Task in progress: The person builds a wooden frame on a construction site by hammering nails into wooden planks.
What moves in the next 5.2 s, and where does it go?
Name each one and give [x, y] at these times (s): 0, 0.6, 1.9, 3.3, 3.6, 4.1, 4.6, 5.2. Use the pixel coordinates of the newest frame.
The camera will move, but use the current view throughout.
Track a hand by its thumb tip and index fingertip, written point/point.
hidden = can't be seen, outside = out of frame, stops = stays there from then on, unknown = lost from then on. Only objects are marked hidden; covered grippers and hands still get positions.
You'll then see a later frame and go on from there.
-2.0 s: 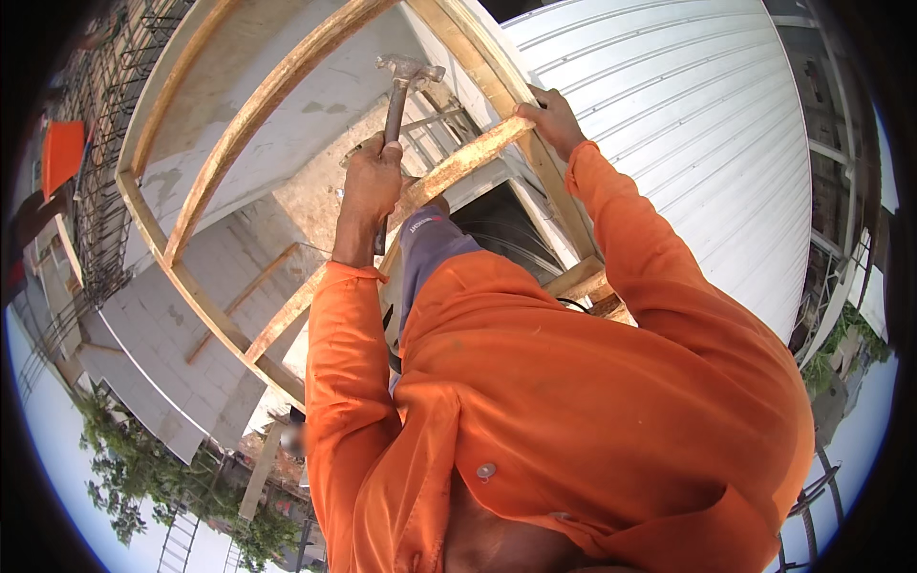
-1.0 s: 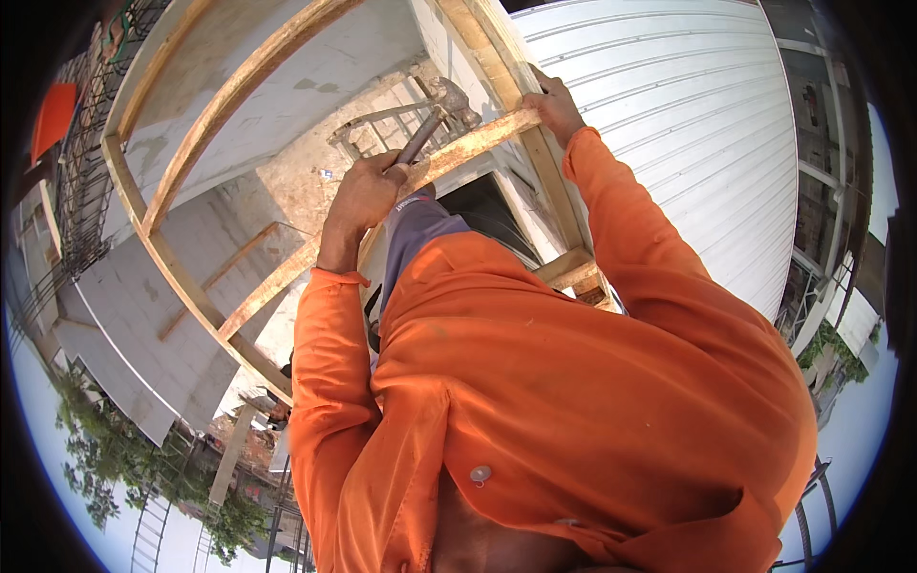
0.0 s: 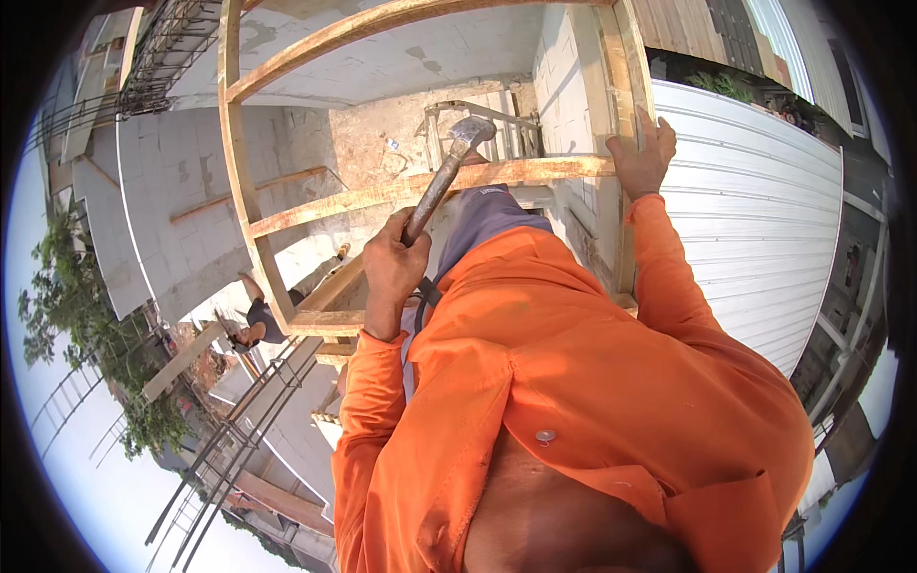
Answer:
claw hammer: [437, 188] [364, 239] [340, 243] [421, 161] [402, 179] [413, 222] [368, 253] [331, 263]
left hand: [425, 232]/[418, 218] [391, 275]/[390, 277] [359, 276]/[358, 276] [398, 199]/[394, 197] [392, 225]/[384, 220] [404, 261]/[398, 258] [385, 290]/[378, 290] [366, 286]/[363, 289]
right hand: [604, 142]/[628, 108] [469, 189]/[454, 166] [485, 186]/[477, 152] [499, 187]/[488, 163] [502, 184]/[495, 164] [506, 183]/[506, 166] [599, 63]/[629, 46] [616, 76]/[645, 63]

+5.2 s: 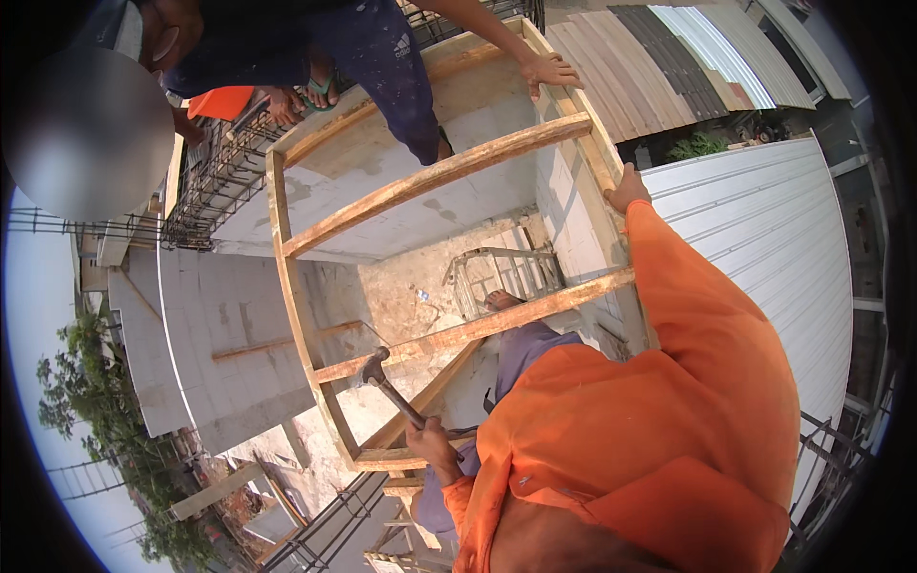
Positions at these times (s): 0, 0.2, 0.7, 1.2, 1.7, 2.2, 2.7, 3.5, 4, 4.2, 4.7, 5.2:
claw hammer: [400, 403] [375, 456] [381, 462] [359, 476] [380, 484] [387, 486] [395, 489] [396, 486] [389, 481] [390, 478] [396, 477] [408, 474]
left hand: [434, 421]/[431, 424] [398, 444]/[397, 449] [374, 445]/[374, 445] [345, 466]/[350, 469] [362, 471]/[369, 475] [371, 472]/[374, 475] [379, 477]/[383, 478] [383, 475]/[387, 477] [373, 469]/[375, 472] [371, 466]/[372, 468] [377, 467]/[380, 469] [389, 466]/[389, 468]
right hand: [607, 193]/[626, 172] [607, 192]/[628, 166] [547, 284]/[553, 269] [551, 281]/[558, 270] [549, 277]/[558, 268] [551, 274]/[560, 268] [552, 269]/[561, 262] [556, 269]/[565, 264] [551, 276]/[561, 267] stops

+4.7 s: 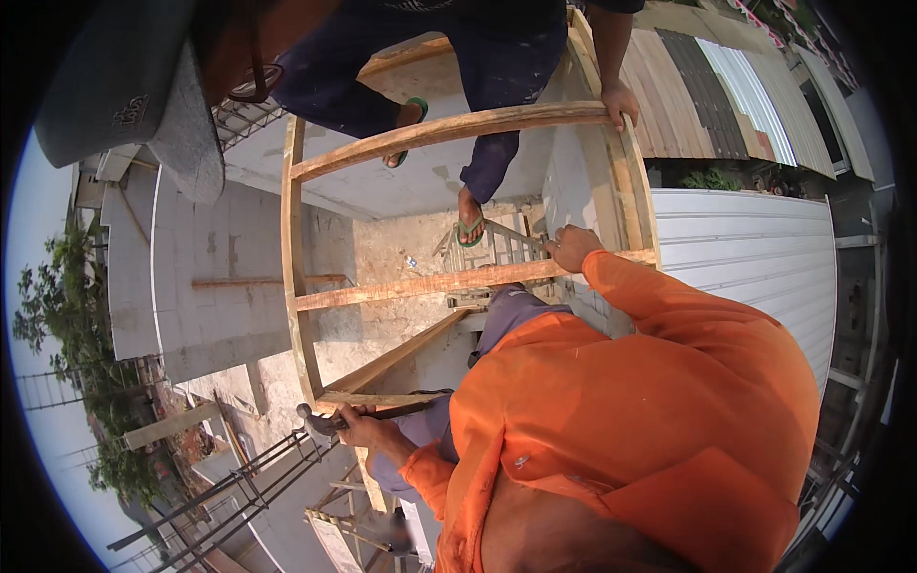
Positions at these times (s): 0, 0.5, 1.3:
claw hammer: [358, 418] [370, 419] [378, 418]

